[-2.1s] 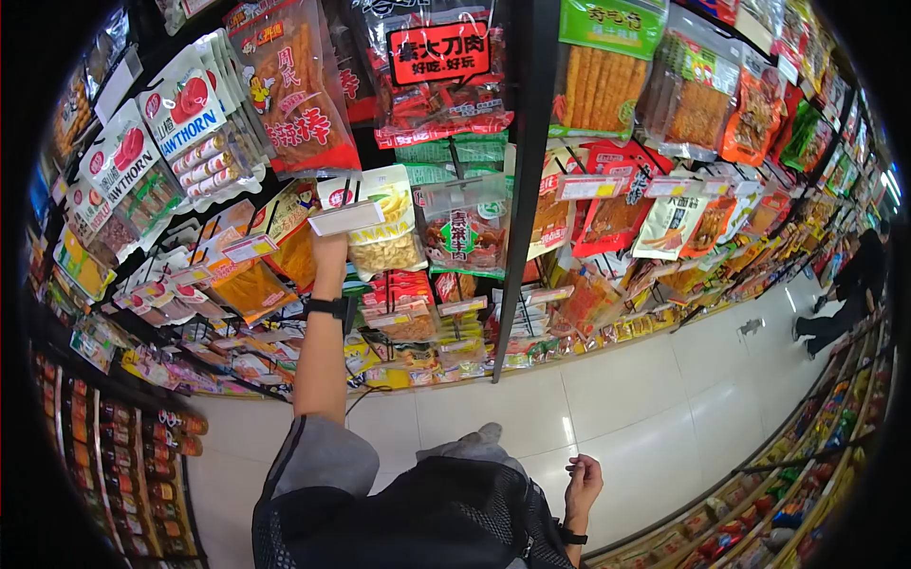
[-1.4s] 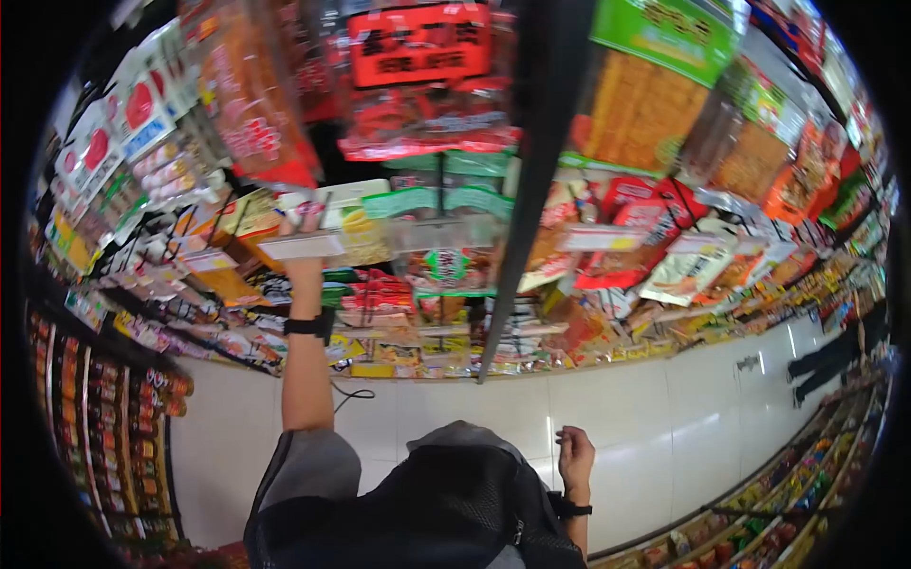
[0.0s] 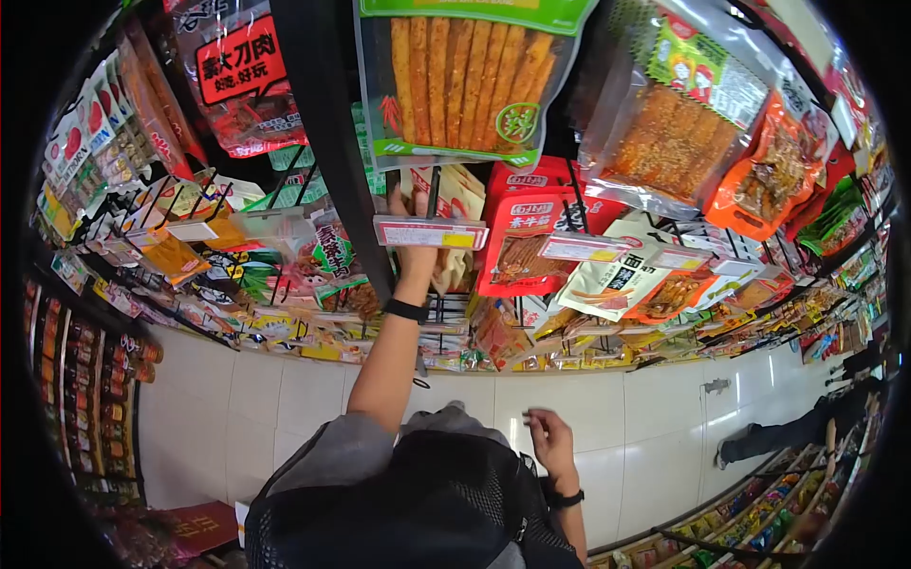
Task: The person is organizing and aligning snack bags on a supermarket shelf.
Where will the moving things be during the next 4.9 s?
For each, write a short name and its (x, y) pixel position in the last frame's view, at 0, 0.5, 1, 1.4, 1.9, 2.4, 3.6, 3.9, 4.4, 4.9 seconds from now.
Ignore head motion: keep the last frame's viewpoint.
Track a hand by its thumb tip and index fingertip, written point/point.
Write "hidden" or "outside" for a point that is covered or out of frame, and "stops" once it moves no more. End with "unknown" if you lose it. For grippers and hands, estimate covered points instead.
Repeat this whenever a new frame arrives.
cream and red dried tofu snack bag: (447, 228) (466, 259) (456, 342) (464, 350) (451, 333) (437, 294) (448, 229) (446, 223) stops
left hand: (430, 204)/(402, 184) (442, 270)/(416, 256) (421, 346)/(427, 329) (430, 345)/(441, 332) (420, 336)/(429, 321) (411, 289)/(421, 277) (448, 320)/(407, 275) (448, 273)/(421, 231) (478, 283)/(475, 259) (489, 286)/(475, 248)
right hand: (534, 419)/(530, 414) (479, 284)/(506, 250) (473, 377)/(462, 365) (488, 370)/(473, 366) (483, 355)/(470, 342) (449, 251)/(452, 233) (459, 208)/(468, 201) (465, 231)/(476, 216) (515, 287)/(518, 286) (566, 308)/(590, 287)

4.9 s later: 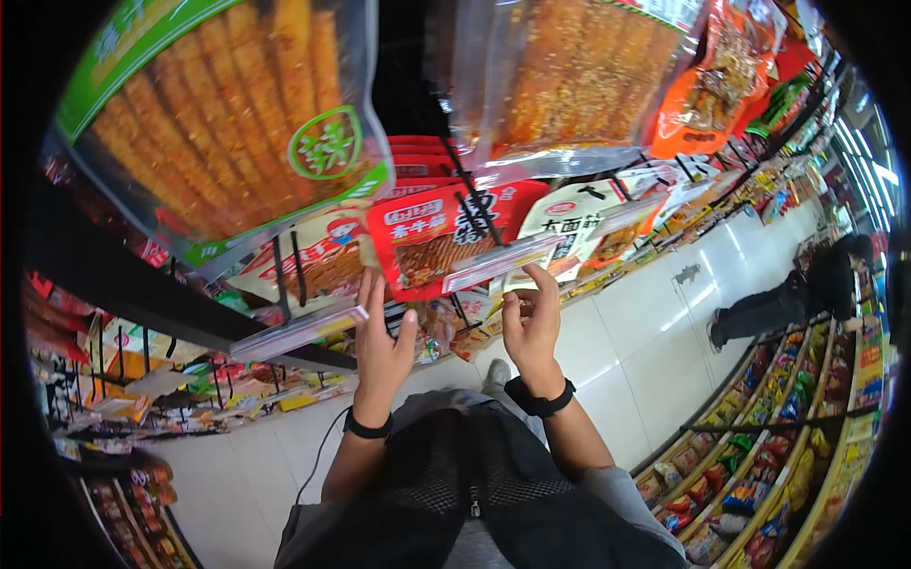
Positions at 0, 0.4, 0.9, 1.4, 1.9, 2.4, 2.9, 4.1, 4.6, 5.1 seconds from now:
white Weilong spicy strip bag: (564, 232) (555, 235) (564, 250) (589, 319) (606, 336) (593, 293) (579, 250) (551, 210) stops
red vegetarian beef tendon snack bag: (453, 238) (453, 238) (453, 238) (453, 238) (453, 238) (453, 238) (453, 238) (444, 256) (434, 241) (439, 251)
left hand: (413, 313)/(380, 276) (424, 348)/(401, 319) (509, 314)/(486, 267) (588, 344)/(580, 321) (608, 354)/(598, 337) (578, 263)/(560, 254) (555, 212)/(549, 192) (543, 216)/(481, 197) (553, 281)/(505, 254) (531, 222)/(494, 190)
right hand: (509, 298)/(528, 266) (552, 258)/(598, 229) (594, 235)/(587, 219) (617, 310)/(603, 277) (625, 338)/(608, 334) (621, 278)/(600, 272) (602, 215)/(590, 206) (566, 235)/(575, 214) (581, 236)/(578, 220) (557, 239)/(560, 221)

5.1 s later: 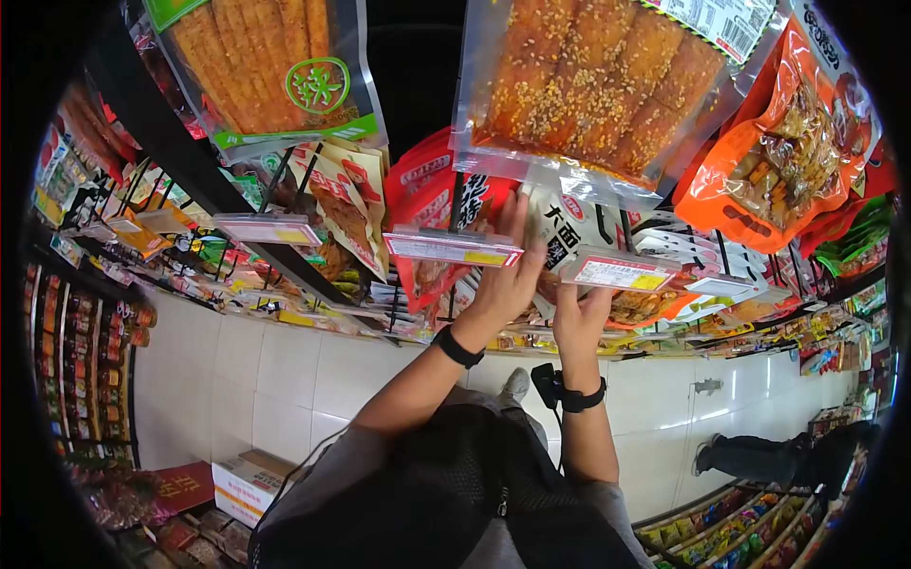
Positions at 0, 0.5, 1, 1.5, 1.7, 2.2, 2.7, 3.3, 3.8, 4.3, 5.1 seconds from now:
white Weilong spicy strip bag: (567, 242) (562, 246) (557, 278) (552, 266) (556, 259) (529, 247) (549, 269) (555, 261) (561, 264) (572, 249) (569, 246)
red vegetarian beef tendon snack bag: (444, 230) (445, 229) (456, 214) (452, 212) (458, 199) (475, 201) (480, 212) (470, 223) (472, 223) (459, 200) (457, 223)
left hand: (542, 243)/(522, 198) (519, 263)/(485, 212) (442, 255)/(385, 208) (484, 216)/(444, 158) (456, 175)/(437, 119) (448, 144)/(457, 113) (449, 111)/(450, 104) (459, 134)/(463, 116) (451, 184)/(457, 139) (569, 297)/(555, 241) (549, 283)/(507, 232)
right hand: (563, 273)/(576, 257) (573, 280)/(581, 264) (585, 296)/(608, 268) (588, 287)/(602, 263) (591, 280)/(603, 261) (566, 261)/(570, 240) (595, 263)/(593, 250) (599, 268)/(594, 261) (592, 267)/(590, 260) (607, 267)/(609, 254) (605, 263)/(610, 245)

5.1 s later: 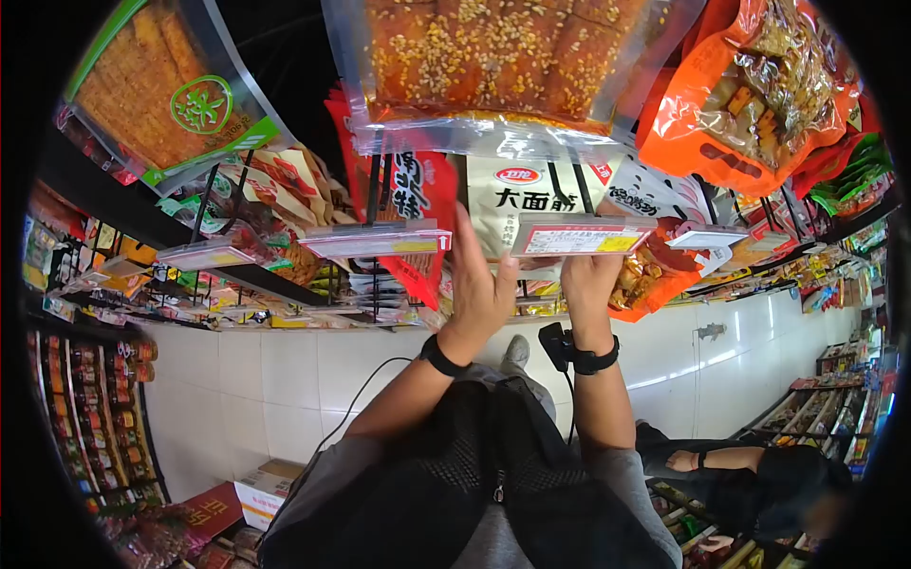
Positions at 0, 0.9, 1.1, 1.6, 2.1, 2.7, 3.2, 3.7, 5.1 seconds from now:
red vegetarian beef tendon snack bag: (403, 206) (407, 200) (411, 206) (420, 198) (429, 181) (413, 197) (415, 227) (408, 216) (428, 225)
left hand: (514, 254)/(460, 206) (457, 208)/(468, 207) (467, 235)/(473, 227) (401, 269)/(382, 239) (353, 150)/(338, 130) (370, 240)/(323, 212) (343, 242)/(329, 241) (317, 223)/(289, 177) (366, 160)/(373, 122)
right hand: (574, 225)/(578, 204) (555, 252)/(558, 253) (561, 260)/(566, 264) (501, 312)/(502, 288) (447, 249)/(474, 196) (435, 223)/(442, 190) (464, 251)/(467, 243) (481, 245)/(481, 241) (471, 235)/(468, 221)

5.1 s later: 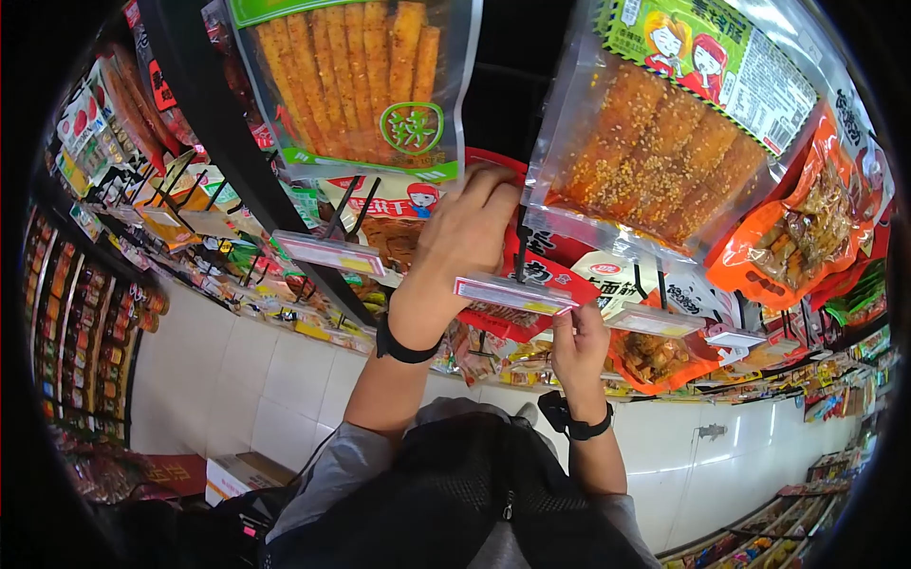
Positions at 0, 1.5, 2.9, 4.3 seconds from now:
cream and red dried tofu snack bag: (391, 225) (391, 225) (407, 224) (391, 245)
red vegetarian beef tendon snack bag: (524, 287) (508, 265) (511, 257) (511, 257)
left hand: (502, 221)/(518, 192) (458, 322)/(425, 291) (352, 178)/(366, 176) (390, 289)/(352, 266)
right hand: (558, 304)/(556, 292) (564, 307)/(570, 307) (429, 268)/(447, 233) (444, 303)/(447, 289)

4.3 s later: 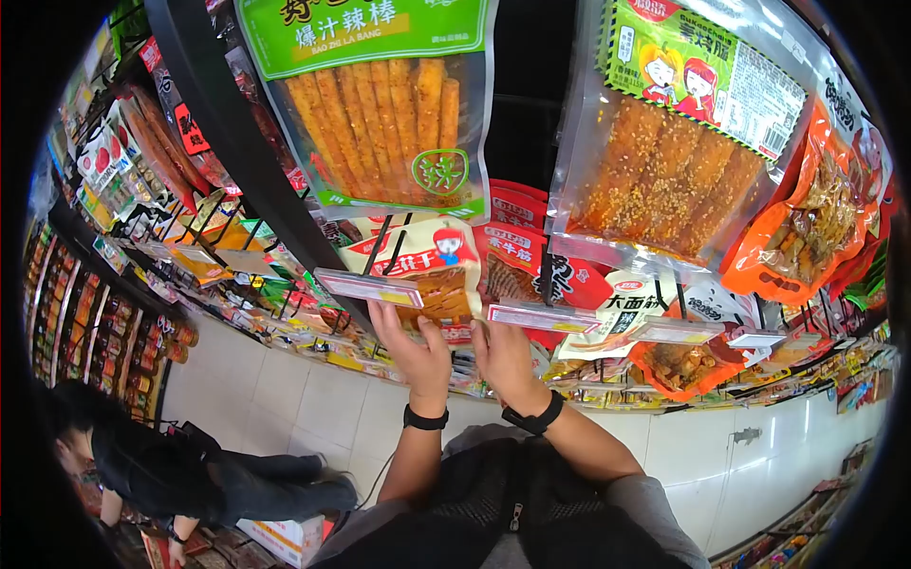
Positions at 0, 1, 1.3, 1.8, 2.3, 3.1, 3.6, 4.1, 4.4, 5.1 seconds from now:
red vegetarian beef tendon snack bag: (541, 284) (541, 284) (541, 284) (518, 294) (515, 288) (534, 284) (525, 287) (522, 277) (514, 275) (520, 263)
left hand: (424, 319)/(386, 299) (463, 315)/(416, 289) (567, 359)/(570, 329) (566, 313)/(550, 278) (539, 305)/(532, 274) (525, 321)/(550, 330) (499, 330)/(506, 320) (557, 329)/(560, 313) (520, 312)/(508, 283) (505, 302)/(473, 271)
right hand: (475, 329)/(478, 316) (539, 369)/(539, 352) (601, 354)/(606, 332) (605, 346)/(612, 311) (615, 337)/(628, 306) (619, 362)/(624, 344) (595, 366)/(594, 351) (582, 337)/(584, 305) (586, 325)/(593, 290) (586, 289)/(607, 253)

